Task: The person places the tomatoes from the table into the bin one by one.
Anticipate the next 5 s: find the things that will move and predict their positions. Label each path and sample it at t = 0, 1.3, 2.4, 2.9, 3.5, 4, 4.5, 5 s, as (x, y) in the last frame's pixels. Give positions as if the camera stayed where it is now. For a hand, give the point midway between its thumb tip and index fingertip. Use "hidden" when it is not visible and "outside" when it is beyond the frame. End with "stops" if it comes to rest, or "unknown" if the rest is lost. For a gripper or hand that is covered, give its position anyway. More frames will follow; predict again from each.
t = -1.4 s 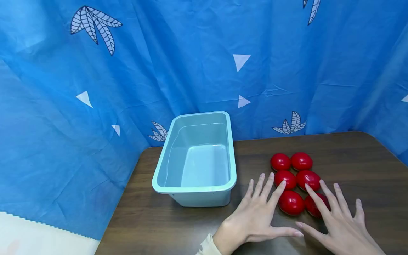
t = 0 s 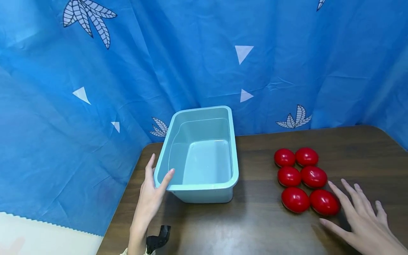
red tomato: (324, 203) (332, 202) (221, 154) (192, 134) (193, 136) (192, 139) (194, 155) (194, 155)
right hand: (327, 200) (332, 201) (225, 150) (193, 132) (193, 134) (193, 136) (201, 133) (265, 143)

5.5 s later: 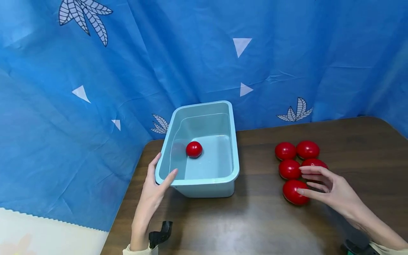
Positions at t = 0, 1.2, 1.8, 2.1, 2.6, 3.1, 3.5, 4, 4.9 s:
red tomato: (296, 193) (295, 191) (291, 165) (268, 148) (231, 124) (204, 122) (195, 122) (197, 122) (218, 147)
right hand: (304, 179) (294, 189) (292, 161) (270, 144) (230, 120) (203, 119) (193, 119) (195, 119) (217, 114)

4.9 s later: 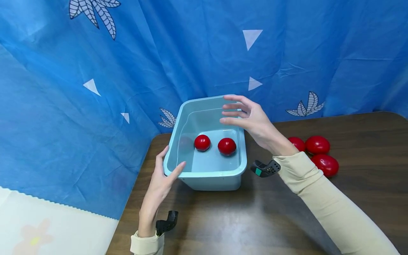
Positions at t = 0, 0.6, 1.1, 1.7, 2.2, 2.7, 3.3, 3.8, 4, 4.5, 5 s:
red tomato: (326, 166) (326, 166) (326, 166) (319, 165) (319, 165) (318, 153) (261, 133) (210, 124) (203, 124) (190, 125) (186, 124)
right hand: (224, 108) (298, 127) (340, 149) (322, 162) (323, 162) (325, 150) (275, 126) (227, 114) (218, 113) (205, 116) (201, 117)

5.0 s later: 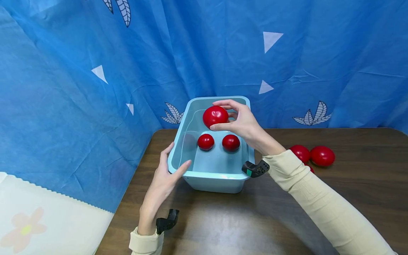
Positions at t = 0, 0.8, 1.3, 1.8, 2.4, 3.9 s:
red tomato: (215, 118) (205, 168) stops
red tomato: (302, 174) (302, 174) (302, 174) (302, 174) (302, 174) (304, 165)
right hand: (213, 115) (213, 116) (224, 118) (285, 141) (306, 168) (303, 162)

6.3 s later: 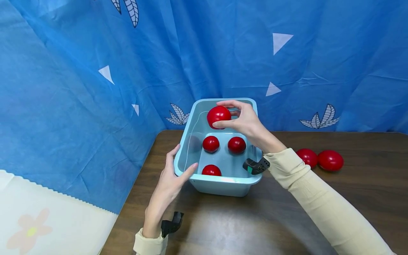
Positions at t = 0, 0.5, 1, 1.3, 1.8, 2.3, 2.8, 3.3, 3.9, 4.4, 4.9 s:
red tomato: (219, 118) (219, 120) (226, 172) stops
red tomato: (330, 160) (330, 160) (330, 160) (330, 160) (330, 160) (330, 160) (332, 159) (335, 157) (316, 134) (265, 119) (225, 114)
right hand: (217, 114) (217, 117) (216, 120) (226, 119) (273, 122) (328, 139) (331, 156) (334, 153) (316, 129) (263, 115) (223, 111)

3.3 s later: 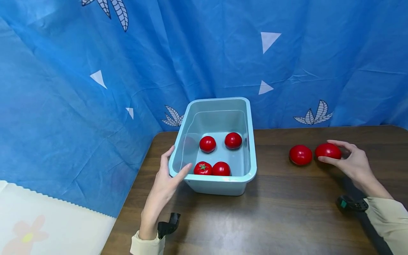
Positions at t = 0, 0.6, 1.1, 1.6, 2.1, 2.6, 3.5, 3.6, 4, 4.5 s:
red tomato: (328, 153) (306, 131) (254, 118) (215, 115) (214, 120) (218, 124) (220, 154) stops
right hand: (328, 149) (308, 126) (253, 114) (214, 111) (211, 118) (214, 121) (261, 120) (274, 124) (298, 140) (298, 152)

